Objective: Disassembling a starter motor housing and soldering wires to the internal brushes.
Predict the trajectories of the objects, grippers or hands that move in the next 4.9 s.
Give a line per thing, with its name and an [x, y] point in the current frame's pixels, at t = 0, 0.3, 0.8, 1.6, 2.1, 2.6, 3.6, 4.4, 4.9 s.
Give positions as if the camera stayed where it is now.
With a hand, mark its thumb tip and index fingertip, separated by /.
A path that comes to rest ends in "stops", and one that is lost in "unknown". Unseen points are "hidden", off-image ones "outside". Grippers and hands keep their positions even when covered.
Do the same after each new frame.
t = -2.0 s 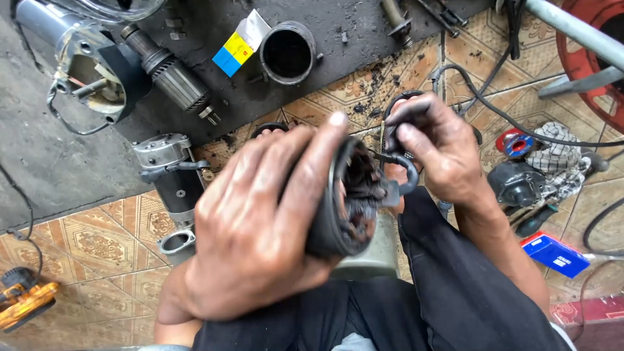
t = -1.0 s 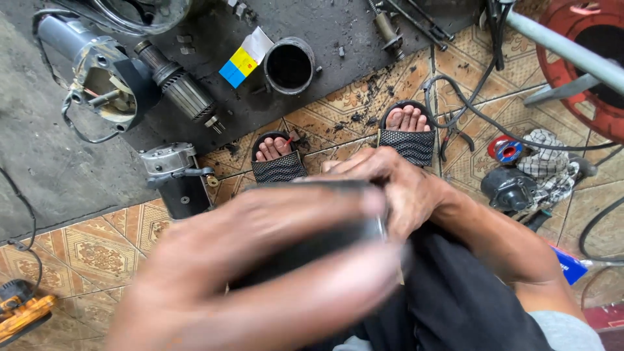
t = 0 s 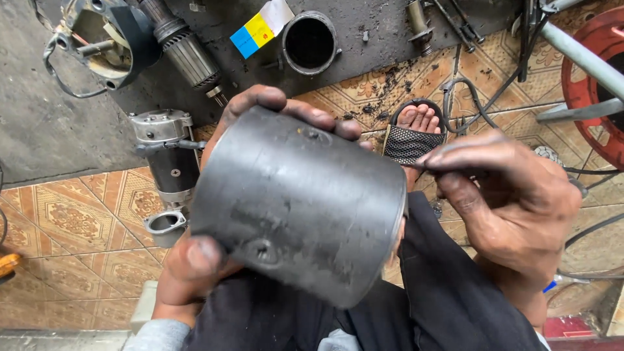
dark cylindrical starter motor housing: [300, 205] [310, 160] [320, 159] [310, 153] [303, 151] [299, 152] [292, 147] [288, 152] [296, 148]
small flat metal blade: [429, 168] [426, 178] [423, 188] [416, 180] [404, 183] [404, 185] [403, 185] [404, 185] [407, 179]
left hand: [227, 240]/[281, 98] [250, 174]/[302, 80] [265, 177]/[309, 83] [250, 166]/[297, 78] [239, 159]/[294, 76] [235, 164]/[289, 74] [224, 160]/[280, 73] [231, 177]/[271, 77] [239, 173]/[277, 78]
right hand: [437, 169]/[440, 159] [403, 173]/[419, 165] [390, 175]/[402, 177] [387, 166]/[398, 167] [382, 174]/[396, 172] [377, 171]/[396, 171] [376, 170]/[395, 171] [376, 162]/[385, 164] [379, 158]/[386, 160]

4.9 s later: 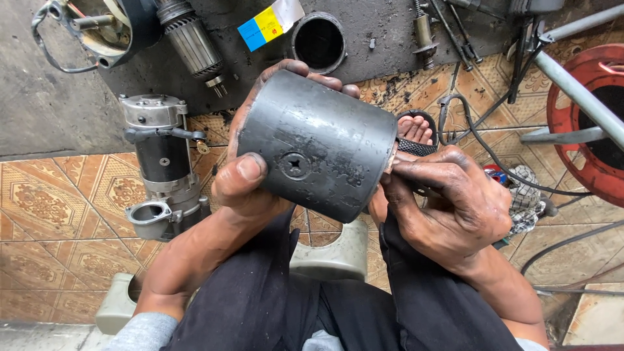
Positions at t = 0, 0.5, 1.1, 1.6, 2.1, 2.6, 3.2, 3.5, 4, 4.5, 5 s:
left hand: [261, 165]/[302, 72] [260, 162]/[304, 72] [262, 164]/[305, 73] [261, 162]/[305, 71] [264, 162]/[305, 72] [262, 163]/[305, 71] [264, 164]/[305, 70] [264, 159]/[307, 69] [256, 160]/[305, 69] [251, 156]/[301, 69] [246, 158]/[297, 69]
right hand: [387, 162]/[395, 165] [384, 163]/[394, 163] [385, 160]/[394, 163] [386, 163]/[395, 167] [385, 161]/[396, 162] [387, 162]/[394, 165] [388, 161]/[394, 167] [388, 161]/[395, 164] [384, 164]/[393, 166] [381, 161]/[393, 162] [374, 170]/[386, 171]

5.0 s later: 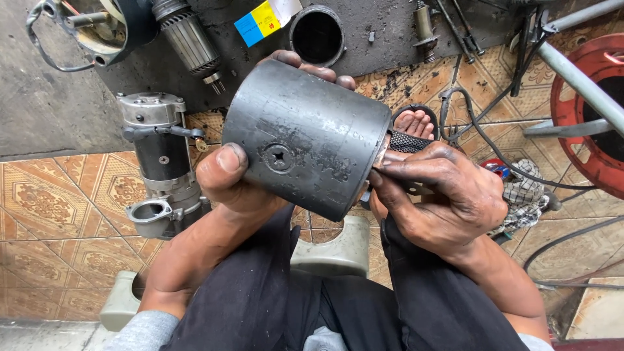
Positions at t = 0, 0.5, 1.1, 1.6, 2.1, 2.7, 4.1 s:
dark cylindrical starter motor housing: [307, 139] [308, 139] [302, 142] [205, 309] outside [289, 346] outside
small flat metal blade: [404, 181] [399, 179] [441, 146] outside outside outside outside
left hand: [242, 155]/[295, 63] [241, 156]/[297, 62] [234, 144]/[298, 63] outside/[190, 172] outside [191, 339]/[235, 282] outside/[194, 304]
right hand: [375, 166]/[387, 167] [382, 166]/[398, 167] [438, 130]/[454, 132] outside outside outside outside

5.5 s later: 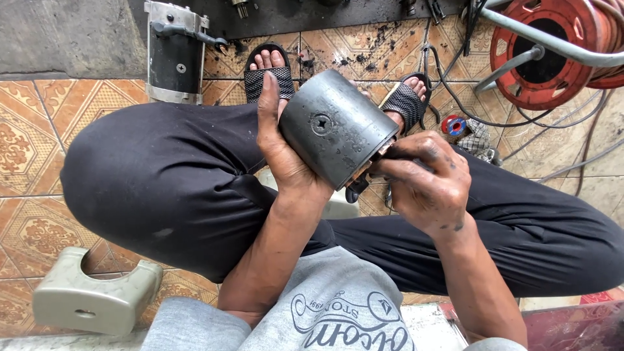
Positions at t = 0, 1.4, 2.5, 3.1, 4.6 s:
dark cylindrical starter motor housing: [337, 129] [341, 129] [339, 127] [319, 117] [333, 118]
small flat metal blade: [392, 172] [391, 174] [389, 171] [370, 211] [396, 160]
left hand: [263, 81]/[265, 48] [273, 79]/[290, 58] [270, 80]/[269, 49] [256, 72]/[287, 52] [277, 69]/[301, 57]
right hand: [395, 157]/[378, 163] [403, 155]/[381, 163] [403, 155]/[380, 160] [370, 217]/[341, 209] [367, 156]/[373, 157]

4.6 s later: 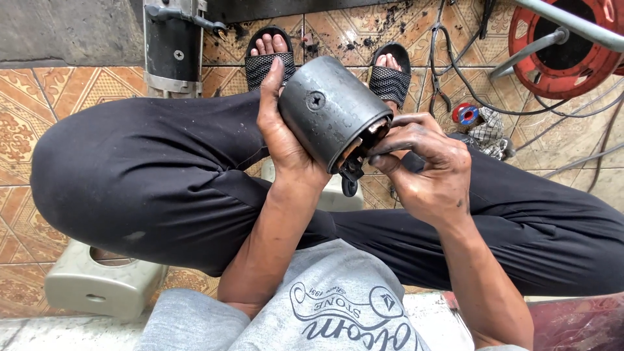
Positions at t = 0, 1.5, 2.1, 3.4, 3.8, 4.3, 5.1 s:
dark cylindrical starter motor housing: [334, 113] [332, 114] [336, 117] [326, 113] [329, 114] [309, 111] [305, 107]
small flat metal blade: [402, 159] [401, 160] [396, 164] [400, 134] [414, 77] outside outside
left hand: [274, 61]/[301, 46] [273, 66]/[292, 44] [278, 66]/[322, 63] [262, 68]/[263, 33] [268, 68]/[279, 44] [247, 70]/[252, 32] [248, 68]/[272, 67]
right hand: [371, 154]/[377, 156] [375, 154]/[374, 156] [382, 160]/[374, 163] [396, 147]/[419, 141] [404, 81]/[409, 71] outside outside

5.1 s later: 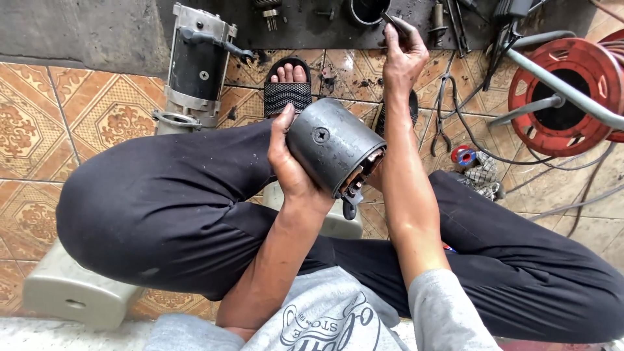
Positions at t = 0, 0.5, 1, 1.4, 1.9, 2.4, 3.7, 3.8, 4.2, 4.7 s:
dark cylindrical starter motor housing: [335, 147] [336, 147] [333, 146] [331, 146] [330, 147] [325, 146] [346, 155] [345, 156] stops
small flat metal blade: [392, 22] [385, 27] [380, 39] [371, 54] [365, 28] [360, 52] [400, 204] [398, 203] [402, 207] [403, 207]
left hand: [287, 107]/[308, 107] [286, 108]/[302, 92] [284, 108]/[301, 101] [286, 102]/[300, 93] [281, 107]/[304, 96] [275, 107]/[303, 97] [286, 116]/[283, 82] [286, 115]/[284, 81] [284, 115]/[290, 81] [282, 116]/[283, 82]
right hand: [390, 27]/[395, 19] [384, 29]/[389, 24] [381, 40]/[383, 36] [372, 50]/[373, 54] [364, 31]/[373, 27] [358, 52]/[359, 53] [387, 202]/[390, 192] [384, 201]/[388, 192] [384, 197]/[379, 192] [395, 201]/[376, 197]

